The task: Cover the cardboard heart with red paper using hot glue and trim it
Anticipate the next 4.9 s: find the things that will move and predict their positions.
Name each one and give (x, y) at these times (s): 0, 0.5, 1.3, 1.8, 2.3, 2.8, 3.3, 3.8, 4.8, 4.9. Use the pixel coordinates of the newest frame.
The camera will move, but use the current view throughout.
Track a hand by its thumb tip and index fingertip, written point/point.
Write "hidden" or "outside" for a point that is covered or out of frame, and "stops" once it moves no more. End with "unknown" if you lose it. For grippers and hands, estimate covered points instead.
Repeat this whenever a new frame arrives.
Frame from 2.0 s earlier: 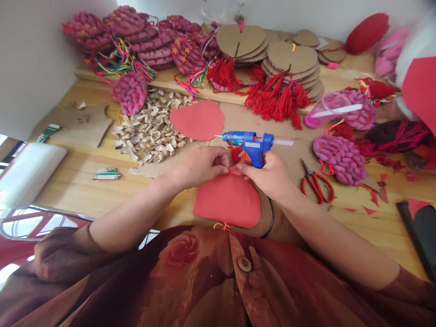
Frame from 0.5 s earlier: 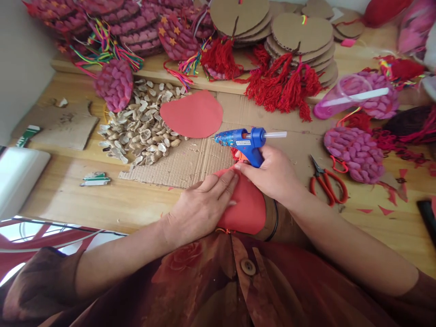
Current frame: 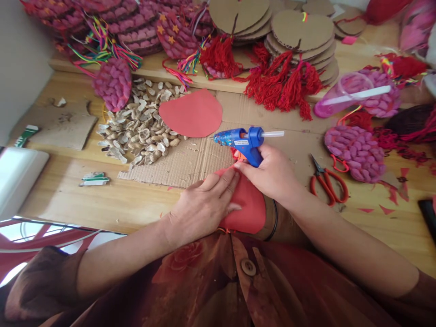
blue hot glue gun: (243, 142) (243, 143) (256, 157) (302, 154) (298, 159) (318, 176) hidden hidden hidden hidden
cardboard heart with red paper and tassel: (236, 202) (237, 202) (236, 202) (234, 202) (235, 201) (236, 201) (237, 208) (230, 219) (225, 214) (225, 214)
left hand: (238, 203)/(238, 174) (236, 200)/(239, 174) (227, 197)/(229, 184) (231, 199)/(233, 180) (236, 198)/(234, 174) (238, 195)/(235, 168) (240, 202)/(236, 191) (224, 226)/(223, 226) (146, 218)/(164, 191) (107, 208)/(130, 186)
right hand: (238, 162)/(235, 154) (236, 161)/(238, 155) (240, 168)/(240, 161) (264, 164)/(263, 162) (265, 165)/(266, 169) (278, 170)/(267, 169) unknown

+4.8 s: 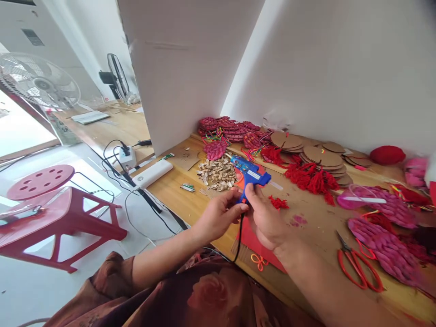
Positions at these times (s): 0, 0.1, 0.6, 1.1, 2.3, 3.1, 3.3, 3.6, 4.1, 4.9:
blue hot glue gun: (249, 174) (240, 169) (184, 165) hidden (183, 168) stops
cardboard heart with red paper and tassel: (266, 242) (266, 242) (266, 242) (266, 242) (269, 240) (290, 255) (289, 251) (300, 243) (306, 216) (314, 192)
left hand: (248, 203)/(244, 202) (232, 195)/(229, 194) (177, 169)/(173, 175) unknown
right hand: (242, 184)/(232, 178) (239, 188)/(231, 182) (294, 247)/(284, 248) (315, 264)/(305, 264) (284, 266)/(293, 252) (300, 236)/(302, 244) (304, 233)/(304, 241) (306, 222)/(304, 225) (309, 190)/(314, 198) (321, 190)/(316, 188)

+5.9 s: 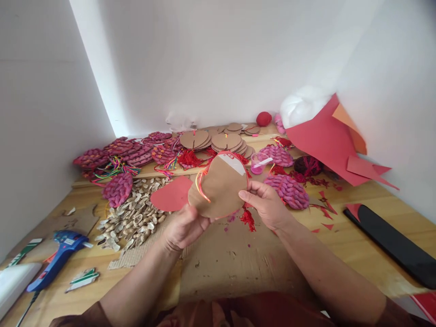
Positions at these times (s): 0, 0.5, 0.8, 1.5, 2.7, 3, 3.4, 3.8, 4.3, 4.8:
cardboard heart with red paper and tassel: (219, 187) (216, 190) (210, 204) (209, 190) (209, 198) (210, 197) (211, 196) (218, 202) (221, 205) (220, 206)
left hand: (192, 200)/(211, 185) (192, 191)/(206, 188) (188, 197)/(200, 199) (215, 201)/(210, 189) (203, 194)/(209, 190) (204, 197)/(209, 190) (206, 198)/(209, 192) (227, 215)/(229, 203) (233, 224)/(235, 209) (212, 203)/(213, 202)
right hand: (238, 192)/(241, 195) (234, 196)/(241, 200) (229, 207)/(238, 210) (231, 201)/(227, 194) (239, 197)/(230, 190) (244, 200)/(234, 199) (242, 202)/(240, 194) (224, 216)/(217, 211) (218, 240)/(207, 227) (221, 239)/(207, 230)

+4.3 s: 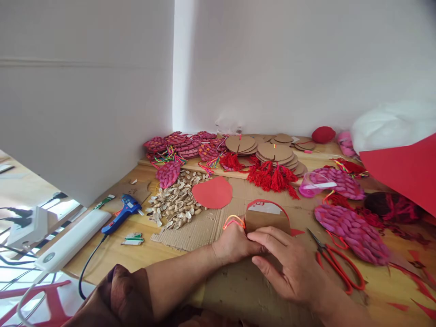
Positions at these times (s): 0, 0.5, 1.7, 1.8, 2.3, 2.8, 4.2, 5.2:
cardboard heart with red paper and tassel: (266, 221) (265, 222) (258, 222) (258, 222) (255, 213) (238, 198) (241, 215) (241, 217)
red-handled scissors: (337, 262) (337, 262) (337, 262) (337, 262) (337, 262) (329, 259) (287, 247) (288, 249)
left hand: (281, 248)/(284, 231) (253, 215)/(253, 214) (267, 229)/(262, 209) (268, 231)/(263, 210) (262, 218)/(253, 198) (243, 196)/(235, 181) (243, 213)/(236, 196) (244, 214)/(236, 196)
right hand: (258, 258)/(248, 239) (265, 259)/(251, 243) (264, 227)/(259, 222) (262, 228)/(258, 223) (274, 231)/(271, 215) (336, 267)/(343, 272) (272, 250)/(279, 253) (271, 253)/(288, 259)

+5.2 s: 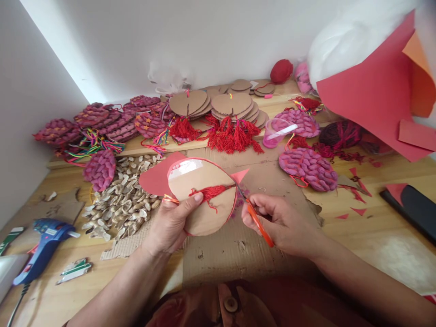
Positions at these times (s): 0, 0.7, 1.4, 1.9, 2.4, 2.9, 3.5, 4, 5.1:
cardboard heart with red paper and tassel: (203, 195) (202, 195) (206, 199) (208, 201) (209, 201) (208, 201) (210, 203) (210, 204) (212, 210)
left hand: (203, 193)/(194, 172) (201, 193)/(194, 171) (205, 198)/(201, 177) (206, 199)/(202, 178) (208, 200)/(204, 178) (207, 200)/(201, 175) (208, 202)/(202, 177) (209, 204)/(204, 178) (211, 210)/(213, 193)

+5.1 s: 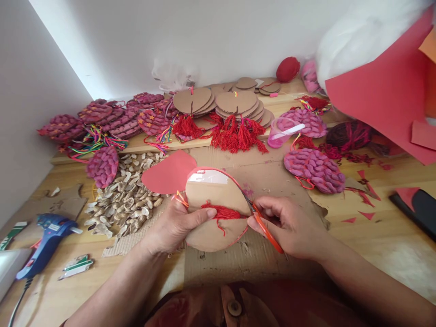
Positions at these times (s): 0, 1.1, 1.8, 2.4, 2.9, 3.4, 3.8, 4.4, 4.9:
cardboard heart with red paper and tassel: (216, 210) (218, 215) (219, 218) (217, 222) (216, 226) (214, 229) (211, 219) stops
red-handled scissors: (261, 222) (260, 222) (262, 224) (264, 227) (264, 228) (263, 228) (262, 220) (254, 209) (254, 210)
left hand: (214, 211)/(216, 193) (218, 219)/(221, 196) (220, 223)/(229, 205) (222, 230)/(231, 209) (221, 235)/(231, 212) (218, 239)/(232, 207) (215, 228)/(223, 207) (216, 220)/(222, 203) (217, 222)/(221, 202)
right hand: (243, 227)/(265, 228) (244, 227)/(269, 229) (244, 230)/(271, 228) (247, 232)/(273, 229) (249, 234)/(273, 232) (249, 235)/(273, 233) (250, 225)/(268, 225) (250, 215)/(262, 214) (254, 214)/(262, 213)

